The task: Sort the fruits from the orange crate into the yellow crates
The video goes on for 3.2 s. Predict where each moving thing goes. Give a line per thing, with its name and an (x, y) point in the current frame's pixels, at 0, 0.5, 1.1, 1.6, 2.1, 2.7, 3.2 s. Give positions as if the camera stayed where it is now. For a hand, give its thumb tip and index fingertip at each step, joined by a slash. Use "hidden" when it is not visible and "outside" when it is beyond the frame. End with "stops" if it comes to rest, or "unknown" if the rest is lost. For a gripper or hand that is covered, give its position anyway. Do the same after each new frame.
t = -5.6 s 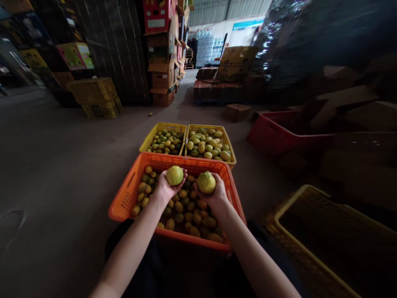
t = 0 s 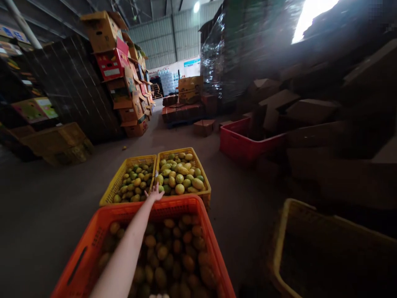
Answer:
left hand: (165, 191)/(160, 185) (120, 261)/(124, 249) (131, 256)/(131, 249) (128, 275)/(126, 267) outside (127, 242)/(132, 233) (137, 246)/(135, 240)

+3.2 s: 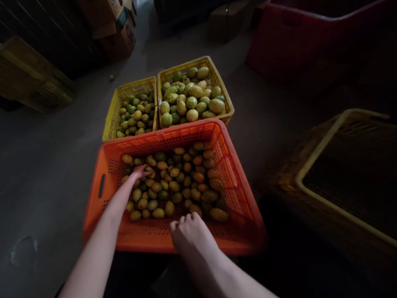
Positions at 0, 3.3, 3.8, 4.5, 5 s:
large pear-shaped yellow lemon: hidden (72, 260) (109, 248) (119, 204) (102, 257)
green lemon: hidden (91, 238) (136, 216) (163, 231) (148, 289)
left hand: (152, 170)/(150, 166) (40, 254)/(60, 233) (91, 244)/(103, 218) (102, 196)/(109, 189) (87, 214)/(89, 237)

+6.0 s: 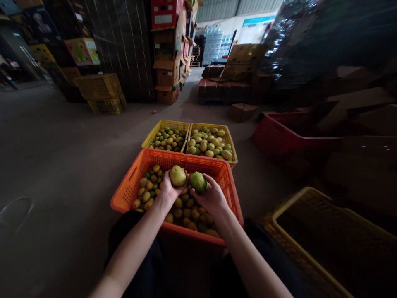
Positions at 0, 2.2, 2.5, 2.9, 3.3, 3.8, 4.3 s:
large pear-shaped yellow lemon: (177, 175) (179, 187) (206, 172) (202, 171) (199, 167) (198, 170) (189, 193)
green lemon: (198, 182) (178, 167) (179, 166) (180, 170) (179, 166) (179, 168) (171, 185)
left hand: (173, 169)/(178, 166) (178, 162)/(182, 161) (184, 177)/(178, 156) (181, 184)/(178, 160) (175, 164)/(174, 160) (172, 164)/(177, 164) (173, 185)/(176, 178)
right hand: (202, 174)/(198, 173) (182, 193)/(178, 179) (197, 177)/(211, 162) (196, 184)/(209, 164) (199, 178)/(205, 164) (202, 178)/(202, 167) (186, 198)/(186, 187)

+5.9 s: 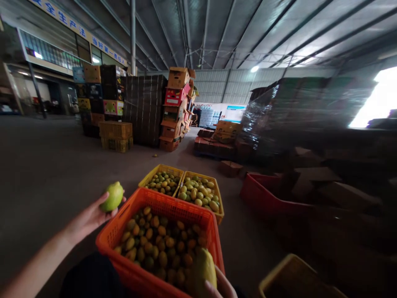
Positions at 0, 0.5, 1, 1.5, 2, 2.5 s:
large pear-shaped yellow lemon: hidden (182, 202) (191, 217) (190, 211) (189, 211) (193, 205)
green lemon: (112, 197) (163, 203) (170, 208) (174, 202) (174, 200) (177, 198)
left hand: (107, 195)/(119, 186) (160, 196)/(165, 199) (168, 199)/(173, 207) (170, 195)/(177, 198) (171, 192)/(177, 199) (180, 207)/(175, 192)

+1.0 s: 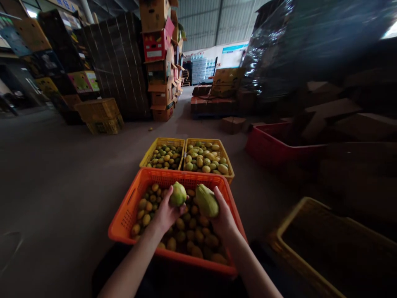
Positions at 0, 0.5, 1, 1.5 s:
large pear-shaped yellow lemon: (207, 201) (203, 196) (202, 194) (207, 189)
green lemon: (178, 195) (181, 187) (182, 185) (184, 185)
left hand: (173, 186)/(182, 193) (174, 180)/(184, 181) (176, 176)/(185, 182) (190, 197)/(180, 177)
right hand: (212, 187)/(202, 189) (208, 188)/(198, 190) (206, 187)/(199, 188) (200, 196)/(211, 180)

